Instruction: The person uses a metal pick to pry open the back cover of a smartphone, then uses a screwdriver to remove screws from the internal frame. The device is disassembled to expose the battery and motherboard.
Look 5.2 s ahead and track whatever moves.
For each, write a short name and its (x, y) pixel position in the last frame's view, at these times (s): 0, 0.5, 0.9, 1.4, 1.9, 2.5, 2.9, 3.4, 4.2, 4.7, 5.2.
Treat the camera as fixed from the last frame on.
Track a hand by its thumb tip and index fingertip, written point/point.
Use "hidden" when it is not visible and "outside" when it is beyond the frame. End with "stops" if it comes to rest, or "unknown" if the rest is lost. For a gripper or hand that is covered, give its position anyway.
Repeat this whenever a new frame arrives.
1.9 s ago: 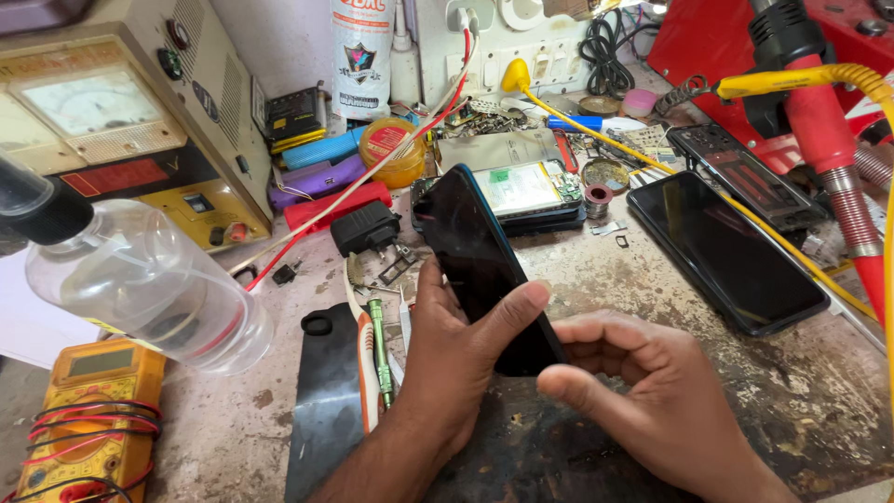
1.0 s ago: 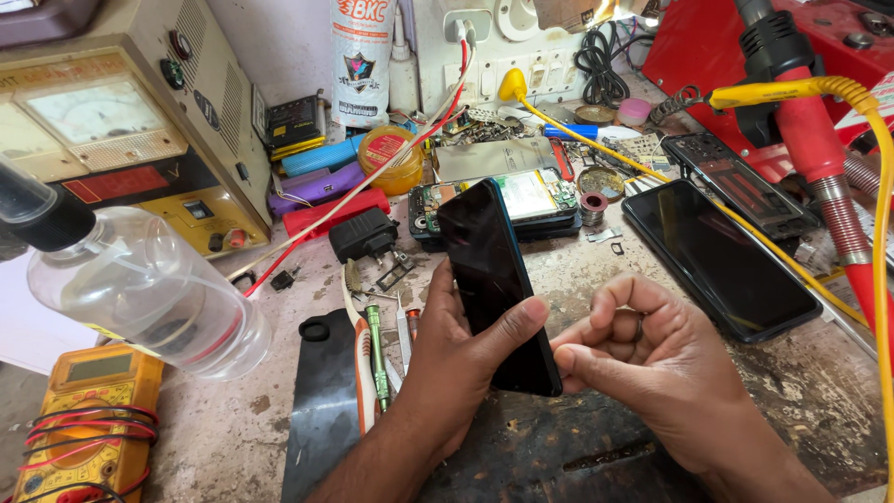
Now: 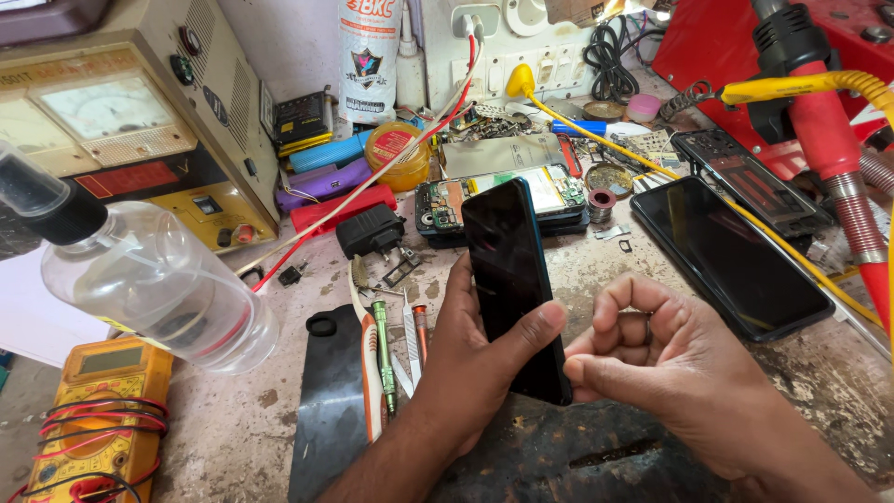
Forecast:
blue-edged smartphone: (515, 289) (515, 287) (515, 288) (516, 284) (611, 300) (551, 302) (565, 295) (561, 304) (565, 327) (573, 329) (575, 329)
left hand: (557, 309)/(514, 249) (555, 308)/(513, 254) (561, 312)/(508, 243) (558, 306)/(508, 244) (592, 377)/(550, 231) (567, 305)/(466, 240) (591, 281)/(513, 214) (594, 293)/(508, 220) (558, 263)/(531, 217) (568, 268)/(536, 218) (571, 269)/(538, 220)
right hand: (579, 359)/(599, 334) (585, 360)/(605, 339) (584, 362)/(602, 343) (587, 354)/(578, 338) (630, 311)/(619, 260) (583, 397)/(598, 353) (644, 381)/(650, 334) (635, 390)/(636, 363) (604, 345)/(592, 247) (608, 312)/(598, 222) (609, 290)/(579, 207)

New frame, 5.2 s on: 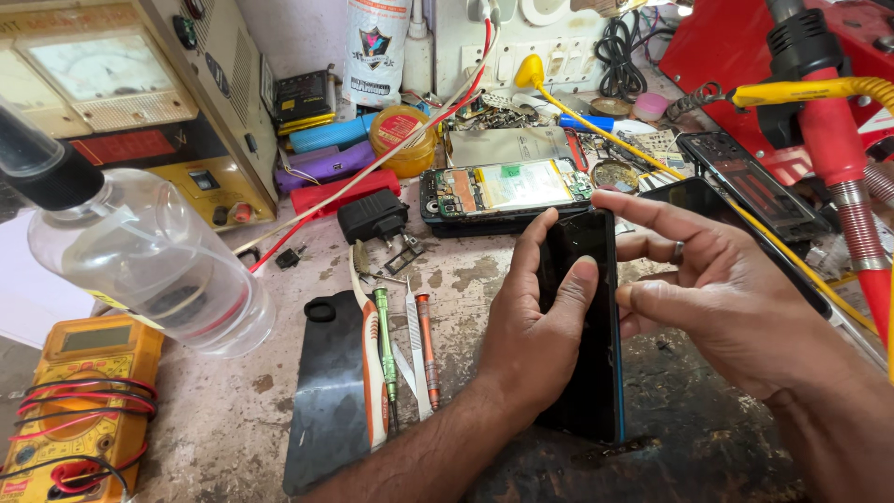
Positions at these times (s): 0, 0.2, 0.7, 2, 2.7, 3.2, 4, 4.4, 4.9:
blue-edged smartphone: (587, 328) (588, 330) (589, 333) (593, 335) (597, 332) (560, 314) (512, 283) (502, 275) (504, 276)
black smartphone in black case: (705, 210) (705, 210) (705, 210) (705, 210) (705, 210) (705, 210) (748, 264) (736, 258) (714, 271)
left hand: (589, 267)/(554, 215) (589, 266)/(553, 213) (594, 273)/(553, 217) (597, 275)/(553, 218) (599, 272)/(557, 219) (551, 245)/(542, 217) (485, 211)/(480, 181) (468, 205)/(467, 180) (474, 210)/(469, 179)
right hand: (624, 291)/(597, 204) (624, 285)/(599, 205) (630, 270)/(600, 213) (632, 270)/(608, 213) (623, 253)/(600, 211) (691, 246)/(718, 207) (727, 264)/(746, 207) (703, 292)/(761, 202) (682, 313)/(749, 210)

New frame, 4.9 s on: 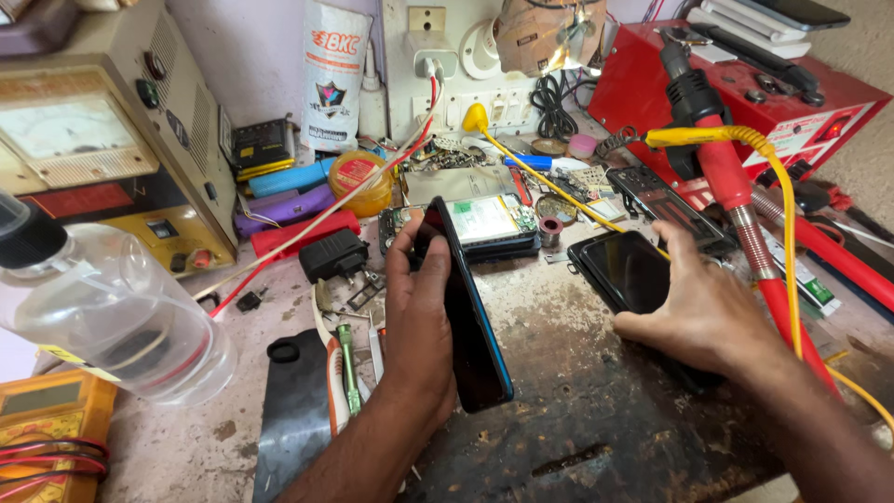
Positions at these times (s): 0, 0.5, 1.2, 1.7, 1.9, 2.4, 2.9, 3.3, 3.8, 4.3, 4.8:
blue-edged smartphone: (467, 305) (454, 299) (538, 375) (540, 387) (539, 386) (511, 379) (547, 409) (542, 419) (530, 391) (509, 356) (514, 346)
black smartphone in black case: (643, 286) (716, 255) (679, 270) stops
thin metal pick: (352, 316) (352, 316) (352, 316) (352, 316) (352, 316) (352, 316) hidden hidden hidden (574, 337) (584, 339)
left hand: (436, 247)/(429, 219) (421, 237)/(419, 216) (540, 298)/(550, 274) (543, 316)/(556, 292) (542, 316)/(555, 290) (491, 288)/(496, 260) (527, 316)/(502, 301) (521, 327)/(509, 311) (507, 299)/(492, 273) (489, 272)/(467, 264) (506, 274)/(454, 257)
right hand: (627, 327)/(671, 232) (709, 250)/(703, 197) (565, 273)/(559, 191) (474, 275)/(452, 195) (470, 274)/(447, 194) (392, 279)/(378, 267) (344, 326)/(340, 302) (332, 324)/(330, 305) (360, 263)/(373, 248) (573, 345)/(566, 317) (588, 346)/(588, 312)

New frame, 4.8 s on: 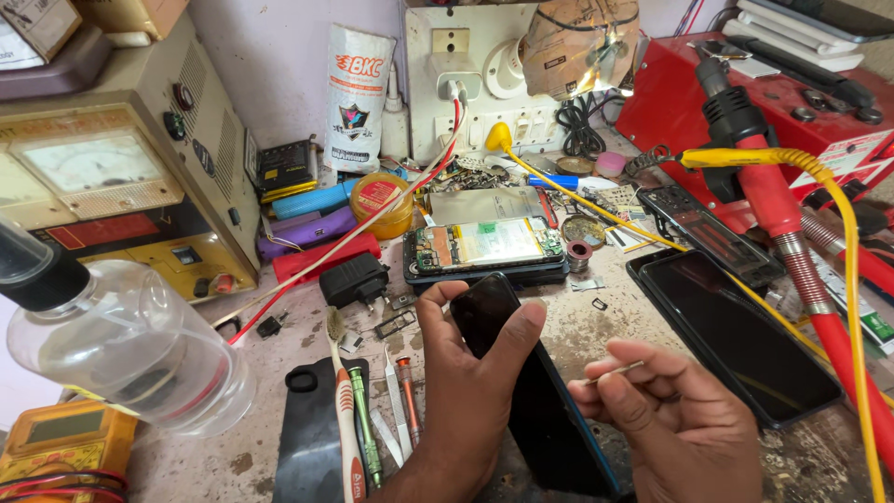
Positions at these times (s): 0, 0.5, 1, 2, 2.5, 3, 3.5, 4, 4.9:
blue-edged smartphone: (539, 387) (537, 380) (539, 372) (567, 359) (593, 375) (561, 380) (575, 386) stops
thin metal pick: (613, 373) (619, 382) (669, 380) (697, 364) (654, 355) (645, 389) (692, 420) (690, 422) (688, 414)
left hand: (530, 311)/(475, 289) (531, 304)/(485, 277) (598, 358)/(497, 267) (645, 412)/(538, 306) (582, 400)/(579, 347) (588, 391)/(489, 288) (590, 408)/(506, 317) stops
right hand: (619, 385)/(618, 347) (624, 391)/(636, 378) (673, 386)/(687, 375) (697, 363)/(743, 355) (646, 363)/(672, 355) (653, 402)/(674, 402) (695, 419)/(707, 414) (696, 424)/(708, 416) (695, 418)/(698, 403)

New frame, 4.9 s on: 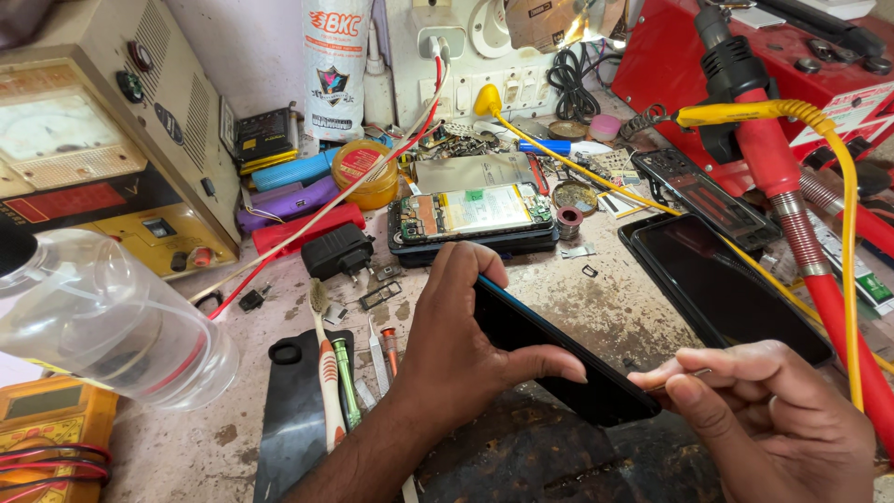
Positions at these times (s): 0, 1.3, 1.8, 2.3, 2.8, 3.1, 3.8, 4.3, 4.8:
thin metal pick: (677, 380) (674, 357) (639, 365) (652, 376) (675, 388) (661, 382) (657, 378) (647, 370) (633, 353)
right hand: (685, 383)/(688, 368) (673, 373)/(678, 356) (653, 367)/(670, 358) (657, 383)/(675, 378) (681, 386)/(695, 385) (679, 384)/(699, 382) (658, 376)/(681, 372) (654, 371)/(668, 366) (637, 365)/(649, 357)

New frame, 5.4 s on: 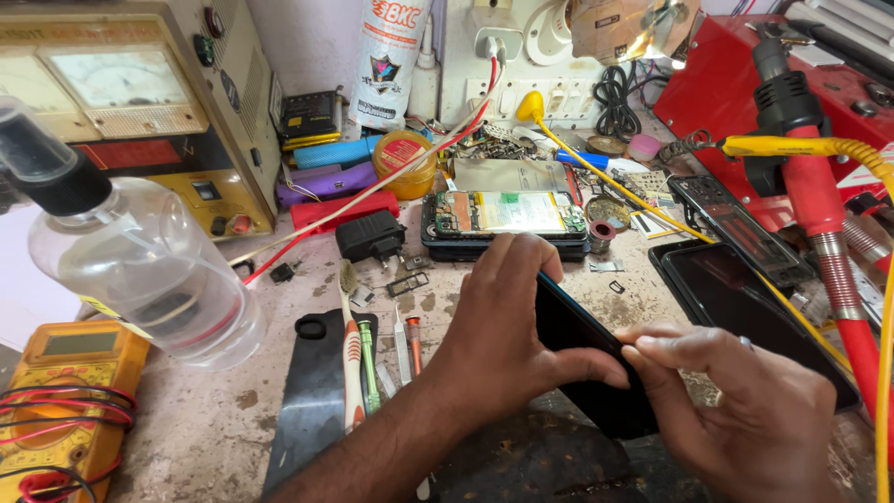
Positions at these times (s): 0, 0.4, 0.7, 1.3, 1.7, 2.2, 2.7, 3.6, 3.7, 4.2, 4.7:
blue-edged smartphone: (591, 354) (598, 358) (596, 355) (572, 324) (549, 300) (599, 316) (615, 336) (596, 351) (586, 347) (556, 328) (558, 337)
thin metal pick: (653, 348) (645, 337) (646, 328) (674, 333) (697, 338) (732, 345) (739, 372) (675, 363) (670, 363) (646, 359) (646, 359)
left hand: (620, 386)/(545, 277) (616, 393)/(547, 264) (611, 391)/(543, 263) (581, 292)/(480, 195) (618, 319)/(537, 238) (634, 367)/(582, 242) (635, 385)/(597, 275) (620, 385)/(675, 313) (613, 376)/(698, 311) (603, 317)/(509, 242) (608, 307)/(511, 249)
right hand: (641, 353)/(654, 349) (665, 337)/(662, 301) (648, 354)/(640, 305) (611, 387)/(624, 354) (589, 399)/(609, 354) (725, 349)/(754, 313) (750, 367)/(764, 367) (681, 407)/(673, 358) (649, 407)/(667, 372) (607, 439)/(622, 385) (623, 441)/(626, 403)

